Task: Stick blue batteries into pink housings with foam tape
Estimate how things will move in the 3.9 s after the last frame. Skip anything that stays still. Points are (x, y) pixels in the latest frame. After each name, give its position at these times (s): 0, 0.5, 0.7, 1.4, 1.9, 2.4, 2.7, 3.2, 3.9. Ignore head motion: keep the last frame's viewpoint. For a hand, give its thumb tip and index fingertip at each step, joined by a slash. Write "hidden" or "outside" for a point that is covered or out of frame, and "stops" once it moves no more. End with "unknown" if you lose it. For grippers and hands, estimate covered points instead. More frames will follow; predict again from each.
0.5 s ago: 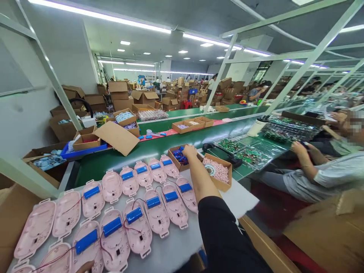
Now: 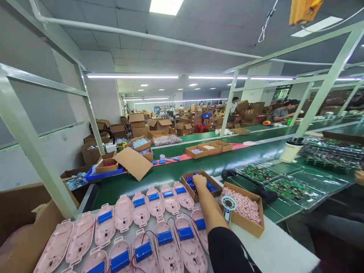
blue battery with wires: hidden (173, 194) outside outside outside outside outside outside (128, 248)
right hand: (188, 177)/(191, 176) (171, 193)/(172, 188) (151, 265)/(149, 240) outside outside outside outside outside (117, 257)/(123, 233)

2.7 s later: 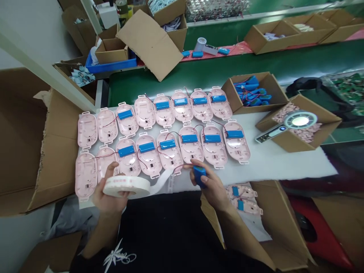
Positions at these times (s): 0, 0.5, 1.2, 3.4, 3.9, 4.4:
white foam tape roll: (126, 187) (142, 188) (131, 202) (141, 180) (141, 177) (141, 174)
blue battery with wires: (200, 177) (164, 187) (148, 150) (106, 161) stops
left hand: (102, 179)/(117, 164) (129, 181)/(135, 168) (118, 186)/(128, 178) (122, 159)/(134, 151) unknown
right hand: (195, 178)/(188, 163) (163, 199)/(157, 172) (148, 157)/(151, 136) (214, 145)/(205, 140) (253, 87)/(259, 82) (266, 93)/(243, 87)

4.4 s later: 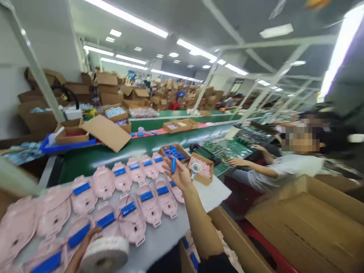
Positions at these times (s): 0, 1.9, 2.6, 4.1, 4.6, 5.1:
white foam tape roll: (105, 256) outside outside (87, 250) hidden hidden
blue battery with wires: (173, 165) (160, 186) (101, 178) (104, 179) stops
left hand: (99, 234)/(101, 227) (98, 253)/(108, 244) outside/(74, 261) (67, 241)/(75, 254) unknown
right hand: (175, 162)/(166, 159) (153, 192)/(155, 175) (105, 182)/(98, 179) (164, 176)/(160, 172) (168, 158)/(169, 156) (169, 155)/(162, 158)

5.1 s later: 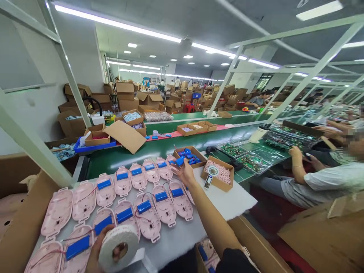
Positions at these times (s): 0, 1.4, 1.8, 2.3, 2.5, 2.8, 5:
white foam tape roll: hidden (123, 247) outside outside outside outside hidden
blue battery with wires: (180, 161) (141, 219) (104, 192) (75, 193) (75, 195) (75, 197) (106, 186)
right hand: (182, 157)/(176, 159) (150, 238)/(145, 225) (109, 199)/(110, 187) (85, 195)/(82, 189) (87, 196)/(84, 193) (86, 198)/(85, 195) (187, 144)/(189, 149)

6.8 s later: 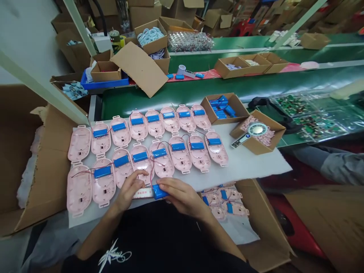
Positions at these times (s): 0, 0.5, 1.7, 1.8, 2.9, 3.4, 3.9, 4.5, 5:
white foam tape roll: (142, 193) (146, 189) (72, 210) (68, 211) hidden hidden (123, 185) (138, 192) (135, 209)
blue battery with wires: (160, 191) (165, 183) (73, 139) (75, 143) (81, 141) stops
blue battery with wires: hidden hidden hidden hidden hidden hidden (208, 112) (153, 186) (163, 157)
left hand: (142, 180)/(147, 175) (138, 181)/(144, 174) (47, 201)/(72, 187) (44, 202)/(69, 189) unknown
right hand: (165, 196)/(157, 185) (161, 191)/(161, 174) (78, 144)/(77, 138) (80, 145)/(81, 142) (162, 173)/(161, 177) unknown

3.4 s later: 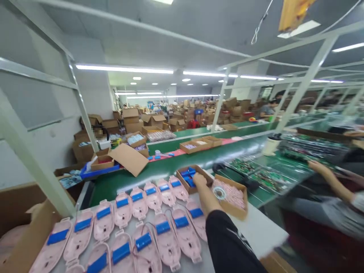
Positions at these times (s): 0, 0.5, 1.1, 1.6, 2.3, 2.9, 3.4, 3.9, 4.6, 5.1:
blue battery with wires: hidden (172, 187) outside (137, 237) outside outside outside outside outside hidden

